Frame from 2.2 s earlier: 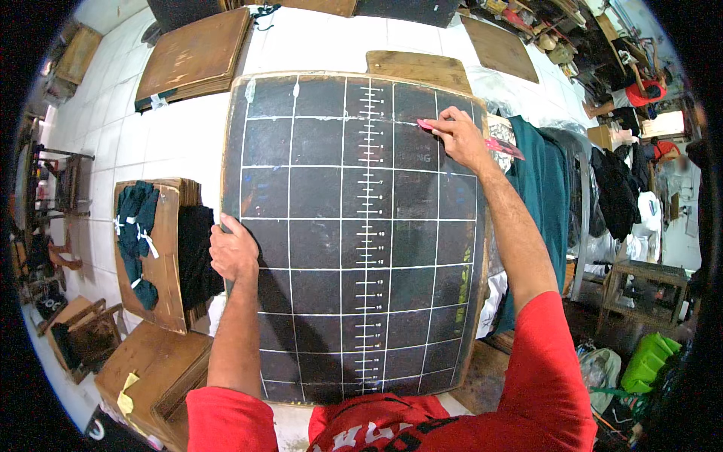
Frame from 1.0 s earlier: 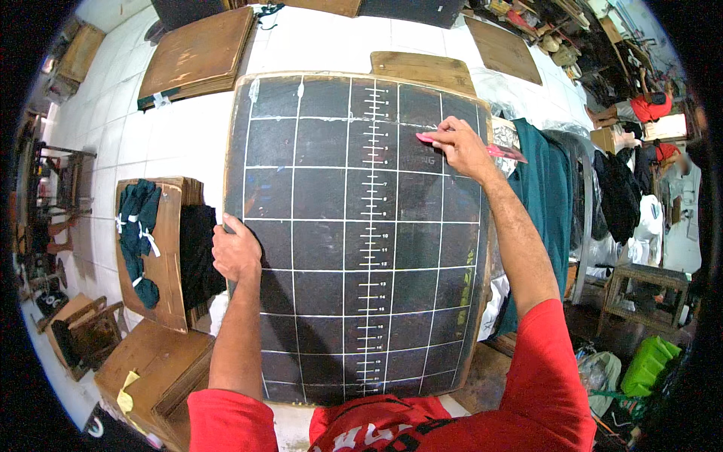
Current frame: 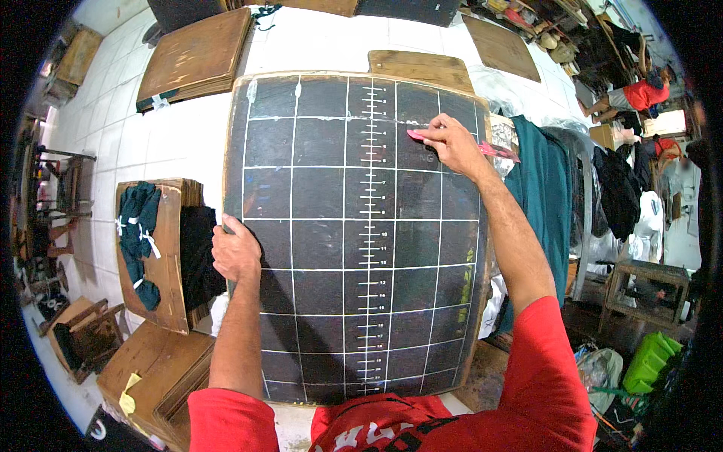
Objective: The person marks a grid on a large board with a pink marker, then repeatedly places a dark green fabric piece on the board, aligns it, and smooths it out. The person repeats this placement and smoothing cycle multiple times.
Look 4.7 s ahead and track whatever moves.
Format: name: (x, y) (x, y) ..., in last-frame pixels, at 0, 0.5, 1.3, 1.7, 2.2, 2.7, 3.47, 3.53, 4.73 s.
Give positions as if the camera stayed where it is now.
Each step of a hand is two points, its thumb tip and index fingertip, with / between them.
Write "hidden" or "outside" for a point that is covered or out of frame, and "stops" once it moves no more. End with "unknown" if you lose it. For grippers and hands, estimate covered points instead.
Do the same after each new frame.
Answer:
pink plastic cutter-like marker tool: (469, 145) (466, 137) (402, 212) (401, 218) stops
right hand: (427, 142)/(416, 132) (425, 132)/(414, 124) (375, 195)/(364, 183) (397, 122)/(391, 100) (436, 137)/(433, 114) (385, 158)/(384, 129) (406, 126)/(429, 108) (406, 131)/(429, 108) (414, 119)/(431, 106)

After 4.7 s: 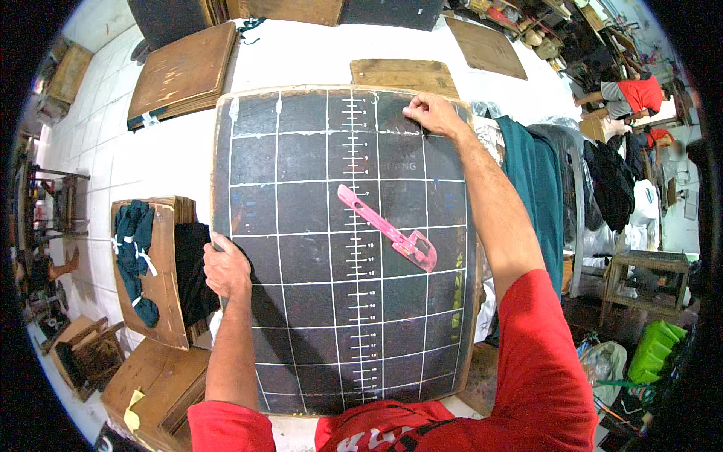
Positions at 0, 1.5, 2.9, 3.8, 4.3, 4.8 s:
left hand: (214, 233)/(212, 245) (320, 106)/(297, 94) (276, 108)/(280, 98) (282, 103)/(285, 97) stops
right hand: (397, 127)/(413, 113) (437, 140)/(426, 120) (404, 92)/(409, 69) (401, 140)/(409, 83) (393, 124)/(405, 84) (386, 123)/(409, 81)

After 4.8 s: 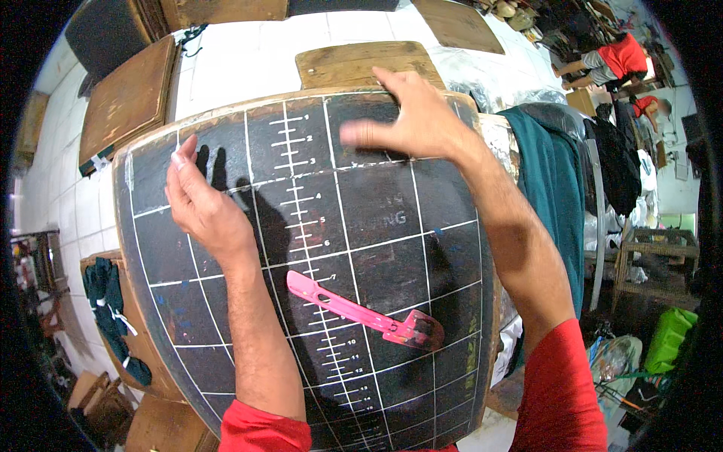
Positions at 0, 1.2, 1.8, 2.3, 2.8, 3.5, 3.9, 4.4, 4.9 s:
right hand: (349, 148)/(377, 71) (407, 165)/(379, 75) (408, 168)/(380, 80) (408, 80)/(405, 63) (453, 109)/(454, 76) (402, 221)/(371, 196) (374, 201)/(379, 143) (304, 256)/(280, 200) (366, 167)/(403, 115)

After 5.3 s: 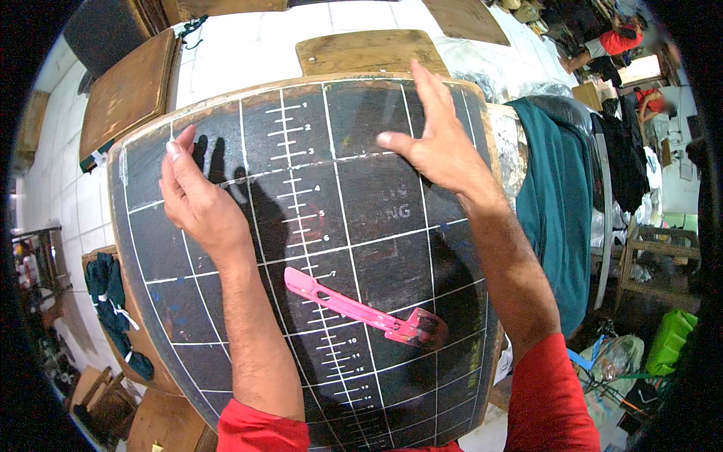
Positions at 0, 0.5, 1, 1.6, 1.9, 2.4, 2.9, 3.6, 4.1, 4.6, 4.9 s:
pink plastic cutter-like marker tool: (364, 313) (364, 313) (364, 313) (363, 311) (463, 299) (525, 280) stops
dark green fabric shirt panel: (557, 209) (557, 209) (557, 209) (557, 209) (557, 209) (557, 209) (557, 209) (561, 278) (602, 291) outside outside
left hand: (170, 148)/(190, 129) (174, 150)/(192, 129) (170, 148)/(189, 130) (168, 146)/(186, 128) (171, 142)/(188, 127) (203, 151)/(204, 135) (409, 419)/(394, 408) (383, 447)/(371, 439) outside/(383, 451) outside outside
right hand: (377, 133)/(420, 66) (416, 161)/(431, 114) (462, 184)/(480, 138) (399, 341)/(397, 308) (468, 322)/(480, 303) (527, 307)/(533, 297) (500, 352)/(505, 350) (523, 337)/(525, 330) (652, 328)/(653, 322) outside outside

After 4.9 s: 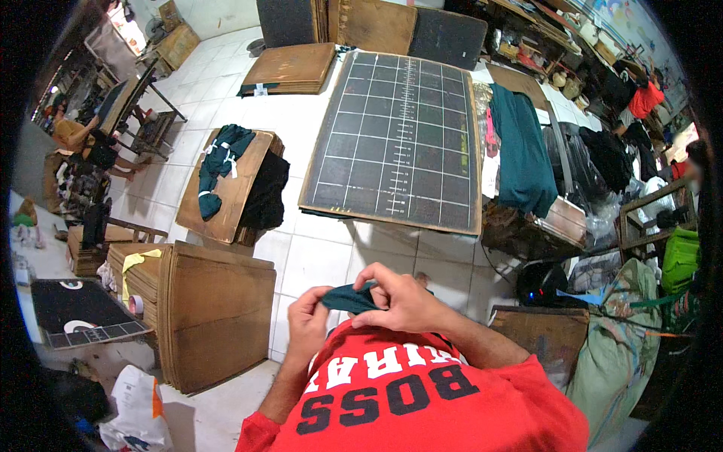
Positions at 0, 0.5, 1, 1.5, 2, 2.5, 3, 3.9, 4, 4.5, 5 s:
dark green fabric shirt panel: (350, 298) (319, 302) (362, 251) (393, 178) (409, 117) (433, 41) (413, 82) (407, 103) (406, 109) (402, 120) (403, 130)
left hand: (331, 298)/(338, 292) (304, 301)/(293, 295) (248, 250)/(252, 233) (193, 131)/(197, 103) (285, 11)/(297, 3) (275, 13)/(281, 6) (318, 76)/(325, 79) (326, 101)/(327, 97) (325, 116)/(327, 112) (315, 157)/(316, 146) (307, 180)/(309, 167)
right hand: (361, 309)/(369, 290) (342, 309)/(344, 296) (459, 243)/(456, 231) (600, 192)/(597, 175) (563, 47)/(558, 42) (568, 80)/(565, 74) (511, 97)/(504, 94) (479, 135)/(477, 125) (477, 146)/(476, 134) (476, 182)/(477, 165) (476, 204)/(478, 186)

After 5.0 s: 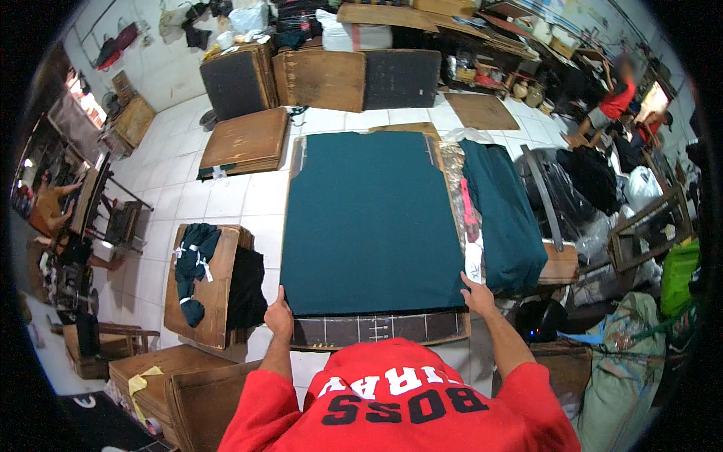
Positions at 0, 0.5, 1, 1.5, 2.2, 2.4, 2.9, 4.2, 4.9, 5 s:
dark green fabric shirt panel: (372, 220) (370, 228) (371, 234) (371, 237) (371, 238) (370, 240) (371, 244) (370, 240) (371, 228) (371, 228)
left hand: (282, 301)/(281, 286) (283, 315)/(282, 300) (283, 327)/(281, 311) (281, 332)/(280, 315) (280, 330)/(263, 324) (277, 333)/(261, 327) (270, 334)/(259, 331) (290, 221)/(282, 218) (324, 206)/(317, 193) (364, 213)/(360, 193)
right hand: (462, 292)/(462, 272) (465, 306)/(464, 285) (465, 322)/(466, 300) (465, 329)/(466, 307) (462, 333)/(481, 313) (466, 333)/(480, 321) (464, 339)/(474, 328) (495, 341)/(496, 333) (482, 355)/(487, 348) (483, 359)/(488, 350)

